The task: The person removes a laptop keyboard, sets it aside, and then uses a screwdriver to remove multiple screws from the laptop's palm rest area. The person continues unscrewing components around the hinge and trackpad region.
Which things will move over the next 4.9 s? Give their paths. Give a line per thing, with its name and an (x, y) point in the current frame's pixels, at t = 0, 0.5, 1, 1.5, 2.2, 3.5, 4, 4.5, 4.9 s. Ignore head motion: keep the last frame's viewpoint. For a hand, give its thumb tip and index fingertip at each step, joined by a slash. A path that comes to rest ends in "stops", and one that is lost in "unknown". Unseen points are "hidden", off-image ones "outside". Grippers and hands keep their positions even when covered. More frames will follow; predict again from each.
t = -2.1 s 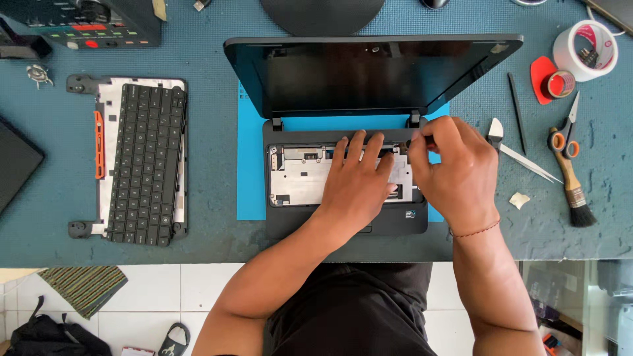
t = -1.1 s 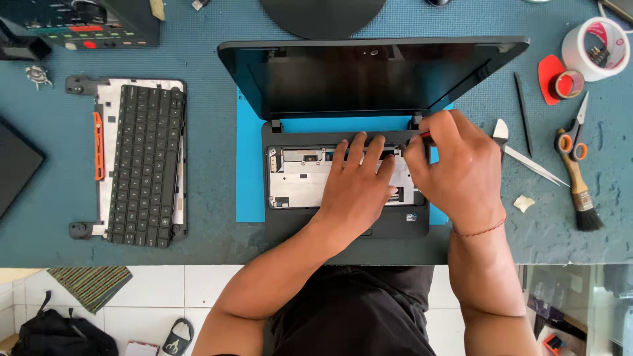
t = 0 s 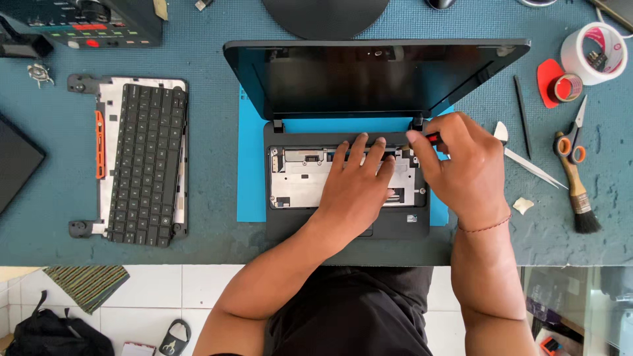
black and red precision screwdriver: (431, 139) (430, 139) (431, 139) (423, 143) (424, 141) (444, 172) (444, 177) stops
left hand: (388, 190)/(389, 162) (388, 191)/(390, 163) (388, 190)/(390, 164) (388, 190)/(389, 163) (388, 190)/(390, 163) (395, 174)/(395, 175) (416, 182)/(420, 181) (421, 185)/(420, 182) (420, 186)/(420, 183)
right hand: (413, 132)/(430, 132) (413, 130)/(426, 128) (414, 131)/(425, 129) (415, 135)/(415, 130) (425, 139)/(423, 129) (460, 163)/(466, 162) (461, 170)/(468, 173) (465, 177)/(475, 183) (462, 177)/(473, 183)

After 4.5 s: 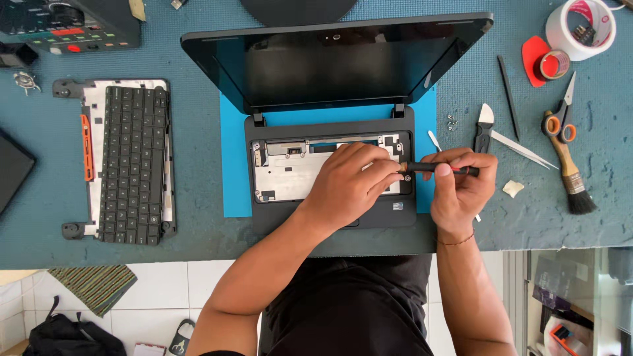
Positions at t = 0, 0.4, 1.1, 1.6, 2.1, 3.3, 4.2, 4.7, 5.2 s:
black and red precision screwdriver: (428, 167) (427, 167) (406, 173) (347, 151) (321, 138) (322, 137) (321, 132) stops
left hand: (400, 172)/(399, 169) (399, 173)/(398, 170) (380, 178)/(374, 181) (291, 162)/(292, 135) (299, 161)/(298, 146) (293, 161)/(293, 142) (294, 161)/(294, 139) (294, 161)/(294, 139) (279, 149)/(289, 142)
right hand: (446, 163)/(457, 168) (442, 162)/(455, 167) (410, 170)/(430, 170) (350, 144)/(364, 138) (329, 127)/(339, 128) (316, 134)/(320, 133) (309, 133)/(321, 126) stops

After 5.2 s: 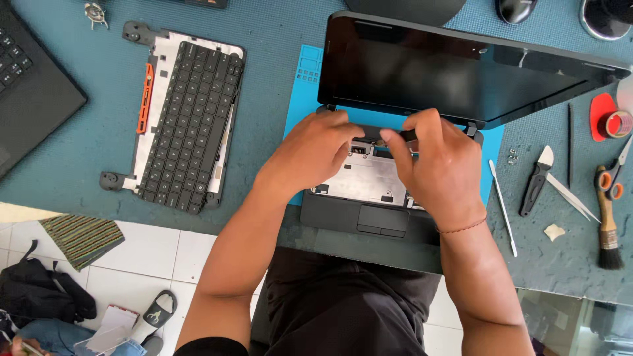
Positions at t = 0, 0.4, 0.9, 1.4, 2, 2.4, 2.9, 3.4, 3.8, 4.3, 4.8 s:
left hand: (347, 145)/(358, 140) (345, 146)/(355, 134) (343, 145)/(353, 133) (340, 143)/(350, 131) stops

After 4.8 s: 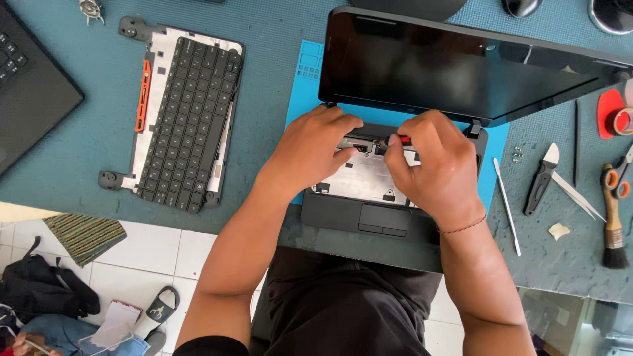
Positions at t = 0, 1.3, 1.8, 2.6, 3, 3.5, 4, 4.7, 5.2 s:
black and red precision screwdriver: (403, 140) (411, 135) (411, 137) (410, 142) (407, 139) (414, 139) (447, 132) (430, 143) (427, 146)
left hand: (351, 152)/(355, 126) (351, 153)/(357, 126) (351, 152)/(357, 126) (352, 153)/(356, 126) (352, 153)/(356, 126) (358, 152)/(360, 130) (373, 140)/(372, 146) (387, 151)/(389, 145) (385, 154)/(393, 148)
right hand: (396, 134)/(402, 135) (399, 127)/(415, 131) (400, 128)/(411, 133) (395, 129)/(409, 137) (392, 129)/(407, 128) (408, 131)/(415, 126) (467, 106)/(482, 112) (441, 129)/(456, 129) (438, 140)/(455, 135)

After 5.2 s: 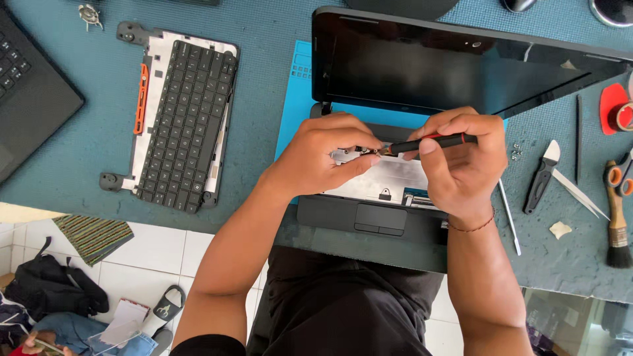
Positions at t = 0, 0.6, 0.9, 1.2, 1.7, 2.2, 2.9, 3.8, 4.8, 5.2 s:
black and red precision screwdriver: (417, 145) (407, 144) (407, 134) (401, 146) (391, 150) (379, 156) (380, 153) stops
left hand: (376, 154)/(383, 148) (373, 154)/(376, 147) (372, 142)/(376, 136) (373, 151)/(372, 146) (351, 173)/(356, 148) (344, 145)/(348, 130) (348, 154)/(351, 127) stops
right hand: (428, 138)/(446, 134) (418, 143)/(433, 138) (419, 133)/(434, 123) (412, 135)/(425, 137) (397, 143)/(406, 144) (383, 149)/(385, 157) (373, 148)/(379, 149) (380, 147)/(385, 148) stops

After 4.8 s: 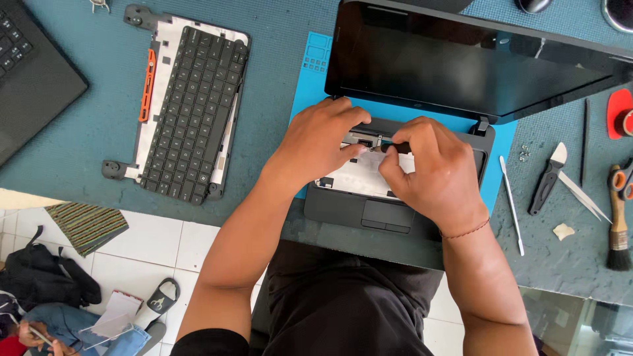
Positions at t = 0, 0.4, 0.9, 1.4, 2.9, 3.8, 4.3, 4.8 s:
right hand: (394, 143)/(399, 143) (395, 141)/(402, 145) (394, 141)/(400, 145) (390, 142)/(398, 141) (390, 140)/(399, 144) (387, 139)/(402, 144) (388, 139)/(394, 145) (381, 137)/(389, 141)

